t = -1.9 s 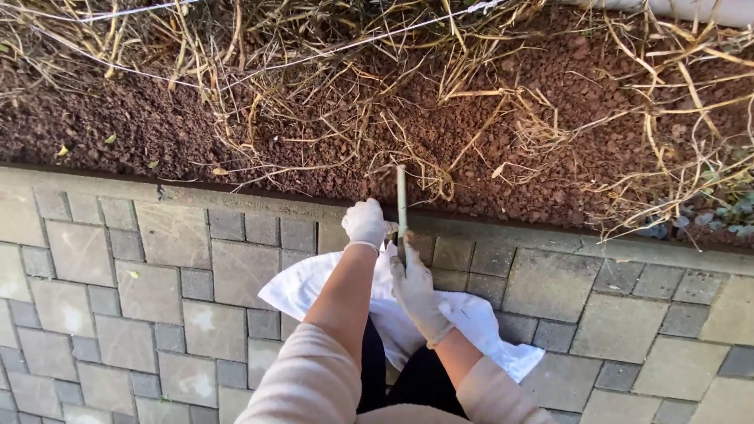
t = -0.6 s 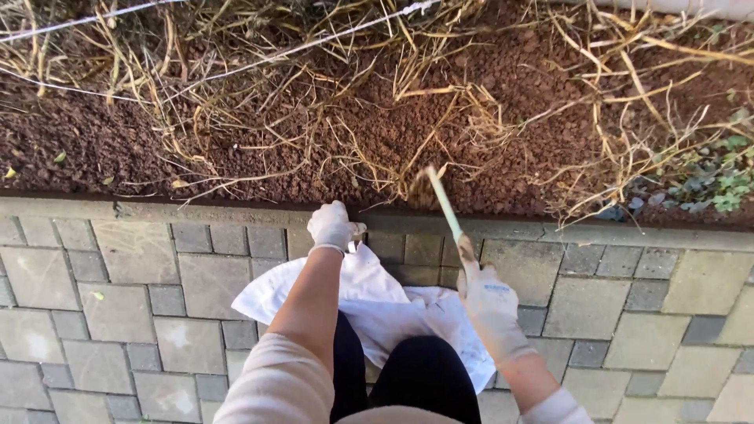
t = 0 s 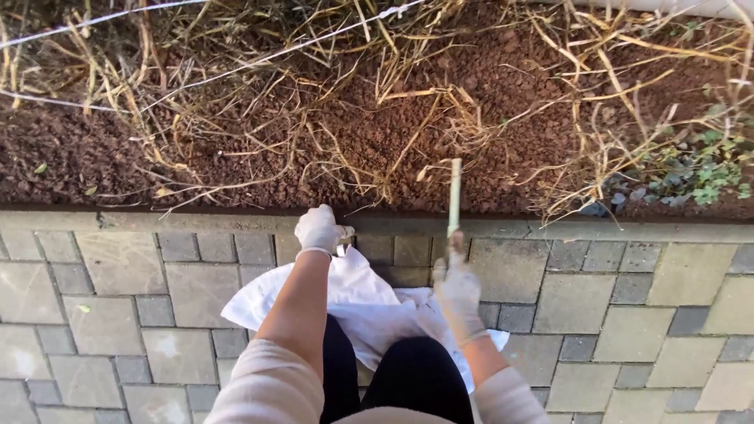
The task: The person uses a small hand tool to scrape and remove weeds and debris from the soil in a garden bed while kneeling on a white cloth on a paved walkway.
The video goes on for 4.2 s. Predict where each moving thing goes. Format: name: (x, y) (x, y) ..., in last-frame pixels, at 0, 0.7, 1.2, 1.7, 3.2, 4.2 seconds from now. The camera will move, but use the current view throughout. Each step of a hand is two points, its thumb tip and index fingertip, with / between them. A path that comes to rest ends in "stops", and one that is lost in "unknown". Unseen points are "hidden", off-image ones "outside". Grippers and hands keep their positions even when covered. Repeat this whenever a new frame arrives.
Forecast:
hand cultivator with pale green shaft: (454, 219) (507, 222) (510, 229) (418, 227) (360, 202) (295, 221)
left hand: (334, 229)/(328, 221) (335, 229)/(326, 221) (333, 229)/(327, 222) (330, 229)/(326, 219) (283, 238)/(258, 229) (270, 234)/(259, 222)
right hand: (443, 260)/(455, 235) (485, 259)/(504, 242) (481, 260)/(500, 249) (421, 275)/(429, 252) (355, 234)/(367, 206) (300, 256)/(304, 224)

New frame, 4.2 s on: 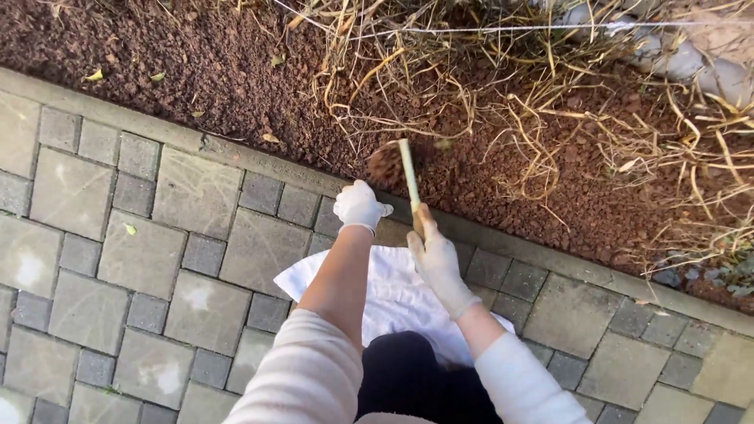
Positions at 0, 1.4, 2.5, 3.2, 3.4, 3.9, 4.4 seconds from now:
hand cultivator with pale green shaft: (415, 198) (518, 207) (502, 236) (470, 206) (441, 196) (482, 182) (506, 210)
right hand: (410, 233)/(420, 204) (515, 263)/(528, 225) (520, 274)/(521, 247) (501, 259)/(487, 211) (469, 249)/(456, 207) (492, 217)/(498, 199) (516, 242)/(520, 224)

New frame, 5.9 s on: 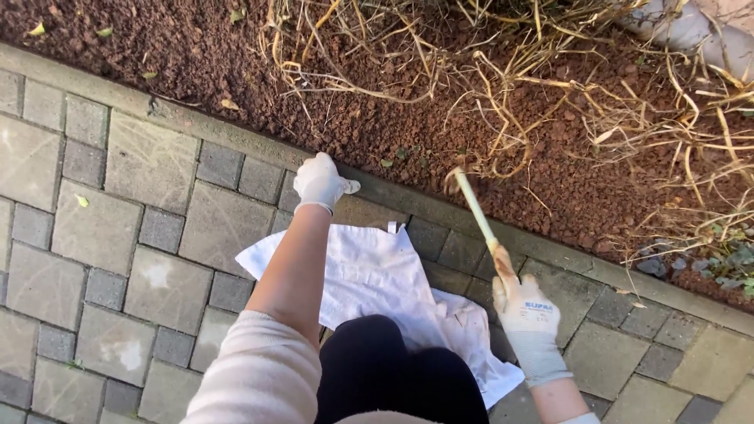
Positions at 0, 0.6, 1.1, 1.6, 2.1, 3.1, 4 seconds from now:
hand cultivator with pale green shaft: (485, 230) (477, 224) (470, 220) (466, 209) (480, 204) (449, 176) (437, 180)
left hand: (360, 187)/(324, 169) (336, 182)/(325, 169) stops
right hand: (497, 279)/(497, 253) (471, 276)/(483, 253) (464, 256)/(478, 240) (461, 238)/(471, 223) (473, 235)/(487, 221) (435, 192)/(441, 190) (435, 233)/(443, 214)

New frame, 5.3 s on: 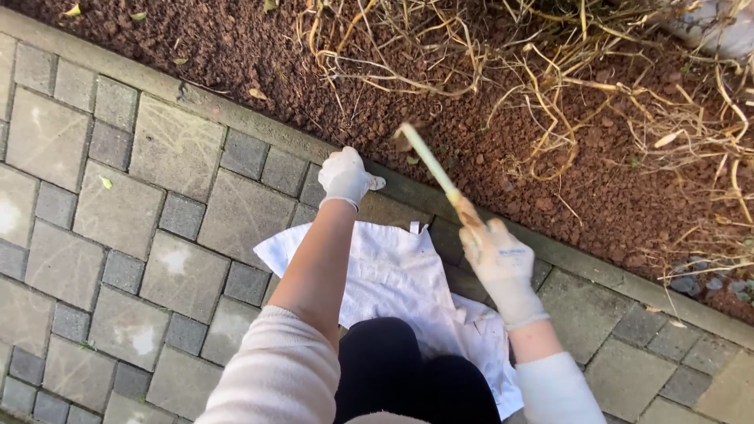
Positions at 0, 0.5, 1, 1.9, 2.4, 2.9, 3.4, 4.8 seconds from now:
hand cultivator with pale green shaft: (447, 186) (489, 230) (435, 217) (417, 200) (469, 218) (477, 213) (484, 204) (507, 214)
left hand: (359, 176)/(350, 163) (385, 183)/(348, 162) (359, 179)/(347, 162) stops
right hand: (462, 235)/(464, 216) (498, 274)/(504, 247) (432, 262)/(446, 236) (411, 245)/(422, 219) (458, 252)/(473, 235) (461, 242)/(478, 229) (471, 238)/(491, 219) (516, 266)/(521, 238)

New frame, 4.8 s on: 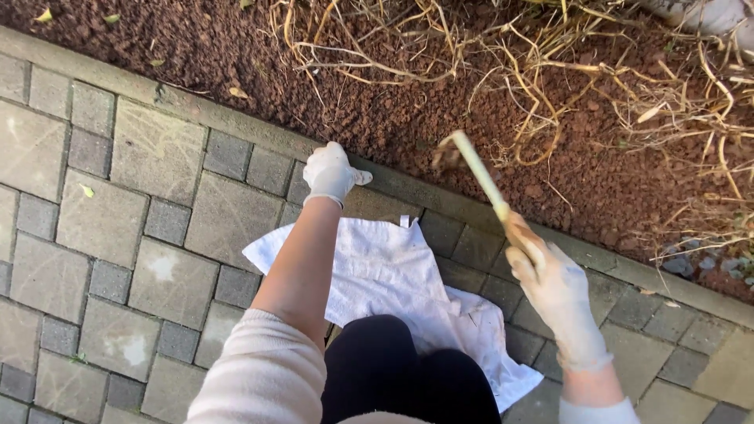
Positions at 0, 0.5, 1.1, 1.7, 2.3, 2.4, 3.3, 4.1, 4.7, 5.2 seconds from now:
hand cultivator with pale green shaft: (496, 201) (474, 207) (514, 192) (403, 163) (365, 127) (396, 131) (550, 246) (578, 217) (659, 194) (647, 196)
left hand: (348, 175)/(335, 159) (346, 175)/(335, 159) (346, 173)/(334, 159) (345, 171)/(336, 157) (355, 177)/(335, 156) (357, 177)/(337, 156) (360, 179)/(336, 159) (424, 188)/(399, 177) (484, 221)/(461, 200) (487, 226)/(462, 208)
right hand: (508, 253)/(511, 225) (485, 253)/(491, 229) (501, 224)/(519, 208) (417, 193)/(421, 174) (377, 147)/(379, 131) (406, 157)/(412, 140) (550, 280)/(559, 265) (575, 249)/(577, 232) (647, 219)/(650, 213) (618, 230)/(631, 223)

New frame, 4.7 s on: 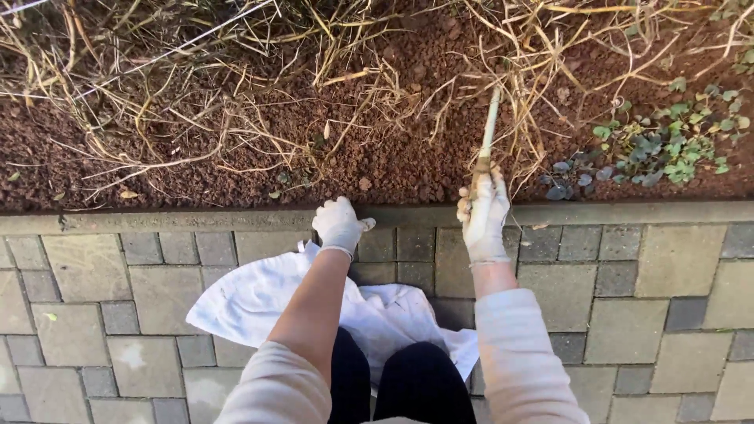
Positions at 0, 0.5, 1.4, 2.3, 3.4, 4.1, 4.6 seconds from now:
hand cultivator with pale green shaft: (485, 147) (476, 154) (454, 164) (447, 192) (486, 163) (461, 191) (475, 184)
left hand: (368, 222)/(343, 211) (366, 227)/(340, 219) (357, 218)/(344, 218) (349, 218)/(345, 219) (348, 213)/(347, 217) (349, 215)/(346, 218) (356, 224)/(348, 221)
right hand: (481, 174)/(490, 165) (461, 193)/(477, 180) (447, 204)/(462, 186) (450, 239)/(470, 214) (464, 197)/(481, 196) (450, 222)/(461, 230) (450, 213)/(464, 220)

